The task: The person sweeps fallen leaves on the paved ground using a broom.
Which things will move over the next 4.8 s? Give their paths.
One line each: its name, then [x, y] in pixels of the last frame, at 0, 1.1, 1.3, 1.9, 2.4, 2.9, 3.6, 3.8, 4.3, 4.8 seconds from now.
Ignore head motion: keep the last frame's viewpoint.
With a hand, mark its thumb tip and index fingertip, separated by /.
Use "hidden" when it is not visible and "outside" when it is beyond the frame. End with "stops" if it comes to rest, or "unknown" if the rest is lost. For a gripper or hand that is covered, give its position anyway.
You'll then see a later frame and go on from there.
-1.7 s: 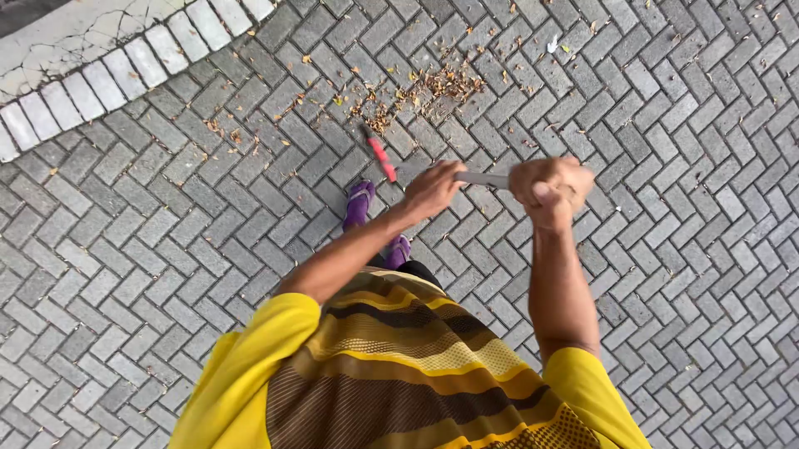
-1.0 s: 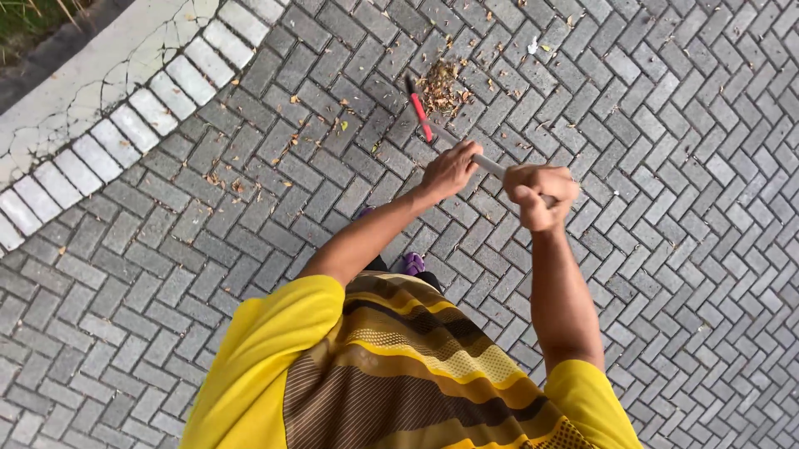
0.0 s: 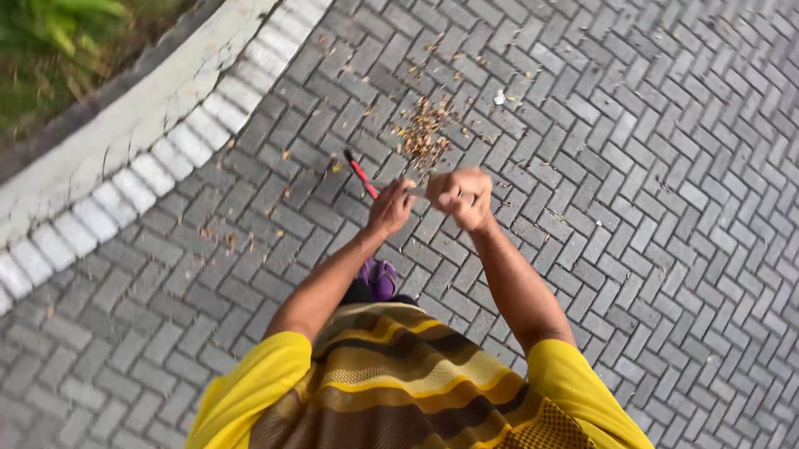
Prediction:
red-headed broom with gray handle: [402, 192] [156, 243] [98, 285] [190, 177] [154, 245] [269, 197] [295, 220] [307, 202] [146, 264] [181, 150]
left hand: [414, 192]/[412, 184] [240, 223]/[232, 214] [177, 254]/[171, 252] [254, 176]/[257, 180] [213, 235]/[209, 231] [317, 198]/[316, 191] [329, 237]/[326, 220] [337, 205]/[336, 197] [208, 248]/[205, 246] [246, 168]/[242, 158]
right hand: [442, 194]/[458, 204] [107, 226]/[149, 230] [108, 230]/[141, 235] [146, 172]/[177, 185] [175, 218]/[198, 228] [256, 222]/[275, 228] [291, 260]/[310, 262] [306, 236]/[327, 240] [169, 225]/[192, 229] [124, 180]/[148, 178]

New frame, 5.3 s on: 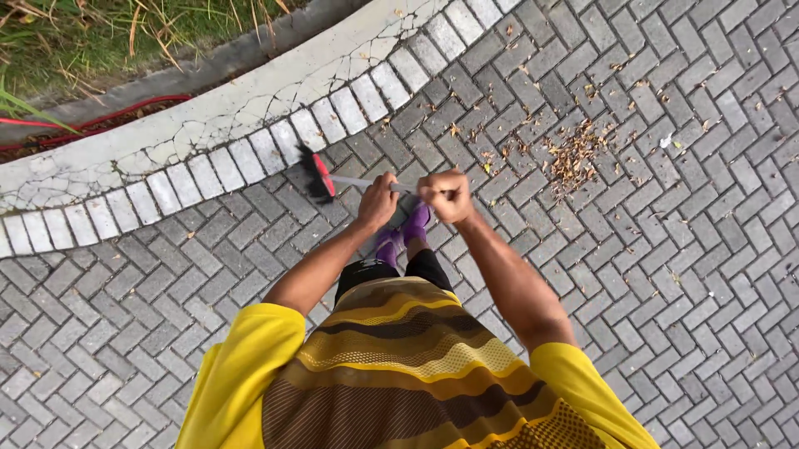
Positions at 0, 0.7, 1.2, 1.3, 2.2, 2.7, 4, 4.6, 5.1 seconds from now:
red-headed broom with gray handle: [366, 183] [478, 97] [477, 30] [506, 25] [574, 118] [508, 264] [613, 263] [696, 132] [679, 121]
pile of dry fallen leaves: [576, 156] [576, 156] [576, 156] [576, 156] [576, 156] [576, 156] [576, 156] [710, 143] [748, 105]
left hand: [402, 187]/[396, 183] [508, 124]/[502, 118] [491, 69]/[479, 71] [518, 70]/[504, 73] [553, 165]/[543, 159] [484, 275]/[482, 273] [574, 296]/[566, 287] [631, 177]/[623, 169] [622, 168]/[617, 168]
right hand: [430, 189]/[449, 203] [593, 84]/[602, 106] [474, 27]/[490, 46] [499, 17]/[509, 36] [558, 159]/[555, 181] [574, 294]/[560, 312] [662, 358]/[635, 373] [704, 173]/[691, 189] [757, 123]/[750, 144]

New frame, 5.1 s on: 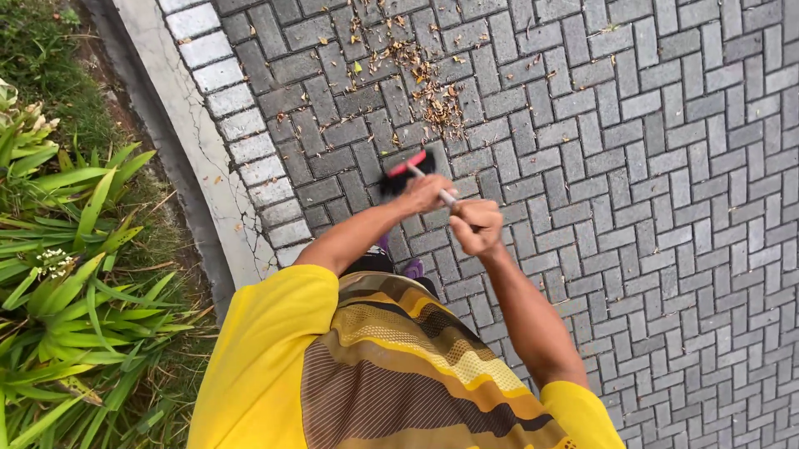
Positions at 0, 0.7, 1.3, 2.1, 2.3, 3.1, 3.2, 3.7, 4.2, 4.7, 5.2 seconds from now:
red-headed broom with gray handle: [424, 178] [437, 174] [559, 135] [587, 121] [605, 171] [526, 62] [527, 86] outside [547, 225] [491, 148] [425, 155]
pile of dry fallen leaves: [431, 92] [431, 92] [496, 85] outside outside outside outside outside outside stops
left hand: [448, 194]/[447, 194] [458, 182]/[459, 179] [585, 145]/[572, 151] [601, 139]/[587, 145] [588, 181]/[584, 185] [546, 101]/[545, 104] [516, 115]/[517, 118] [489, 24]/[478, 25] [548, 250]/[548, 242] [504, 178]/[490, 175] [442, 182]/[436, 178]
right hand: [453, 216]/[471, 228] [494, 189]/[498, 195] [731, 202]/[718, 206] [751, 171]/[749, 189] [690, 156]/[701, 177] [660, 11]/[668, 48] [587, 36]/[587, 62] [537, 40]/[547, 63] [651, 266]/[644, 288] [545, 241]/[542, 254] [430, 198]/[448, 207]

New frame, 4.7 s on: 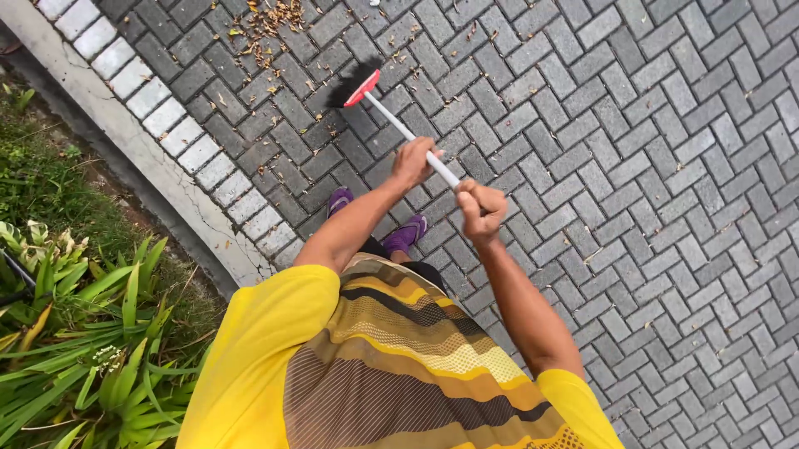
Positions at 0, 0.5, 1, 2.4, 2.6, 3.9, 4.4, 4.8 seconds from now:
red-headed broom with gray handle: [402, 127] [350, 157] [259, 104] [186, 37] [165, 97] [234, 146] [144, 137] [128, 176]
pile of dry fallen leaves: [270, 24] [270, 24] [270, 24] outside [277, 6] stops
left hand: [442, 151]/[430, 153] [389, 176]/[383, 174] [344, 123]/[344, 124] [278, 52]/[272, 62] [263, 74]/[263, 89] [281, 122]/[283, 133] [218, 86]/[224, 103] [175, 150]/[181, 157]
right hand: [464, 194]/[470, 208] [343, 193]/[362, 194] [242, 86]/[276, 103] [191, 62]/[219, 76] [140, 21]/[190, 34] [212, 135]/[229, 119] [56, 8]/[107, 8] [91, 143]/[109, 129]

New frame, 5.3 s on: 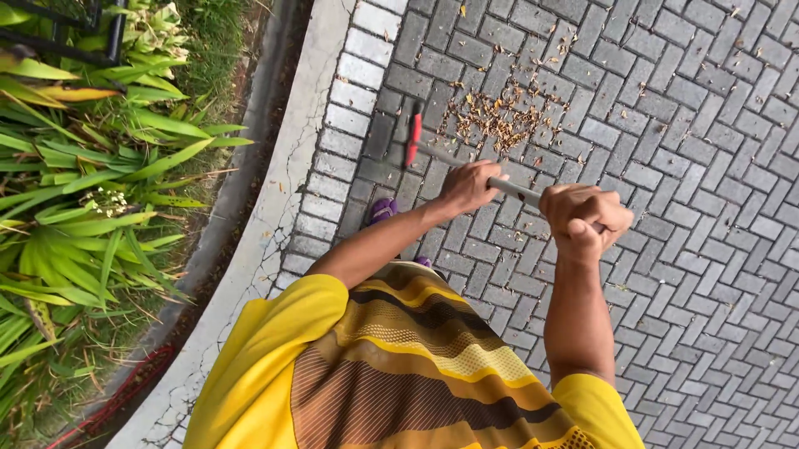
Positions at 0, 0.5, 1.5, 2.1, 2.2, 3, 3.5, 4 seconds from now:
red-headed broom with gray handle: [457, 163] [439, 119] [535, 62] outside outside outside [504, 144] [582, 163]
pile of dry fallen leaves: [501, 117] [501, 117] [501, 117] [501, 117] [501, 117] outside [652, 38] [638, 78]
left hand: [507, 179]/[490, 186] [463, 139]/[452, 143] [545, 99]/[531, 107] [531, 19]/[520, 12] [563, 4]/[549, 6] [596, 76]/[583, 74] [477, 183]/[481, 185] [553, 209]/[546, 202]
right hand: [572, 219]/[577, 229] [463, 155]/[476, 170] [669, 79]/[661, 105] outside outside outside [572, 165]/[553, 184] [617, 232]/[600, 254]

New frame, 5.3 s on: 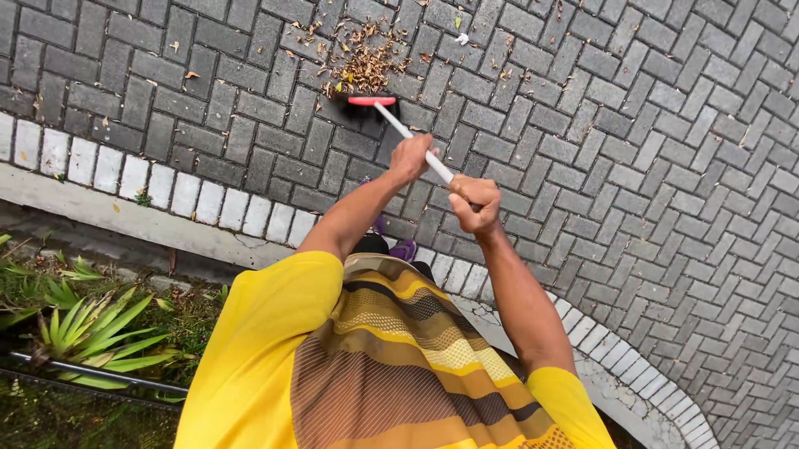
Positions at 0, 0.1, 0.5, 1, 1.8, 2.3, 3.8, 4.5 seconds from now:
red-headed broom with gray handle: [406, 132] [426, 134] [516, 265] [480, 226] [480, 134] [414, 76] [355, 86] [622, 115]
pile of dry fallen leaves: [363, 65] [371, 61] [394, 93] [394, 93] [407, 52] [378, 26] outside outside
left hand: [439, 150]/[427, 150] [455, 153]/[442, 150] [530, 273]/[532, 268] [493, 244]/[481, 238] [488, 170]/[480, 170] [424, 121]/[419, 120] [382, 107]/[371, 112] [612, 154]/[600, 147]
right hand: [453, 196]/[469, 207] [486, 202]/[497, 216] [590, 332]/[604, 338] [545, 313]/[541, 324] [556, 226]/[560, 243] [440, 133]/[456, 144] [395, 130]/[417, 135] [732, 181]/[718, 193]

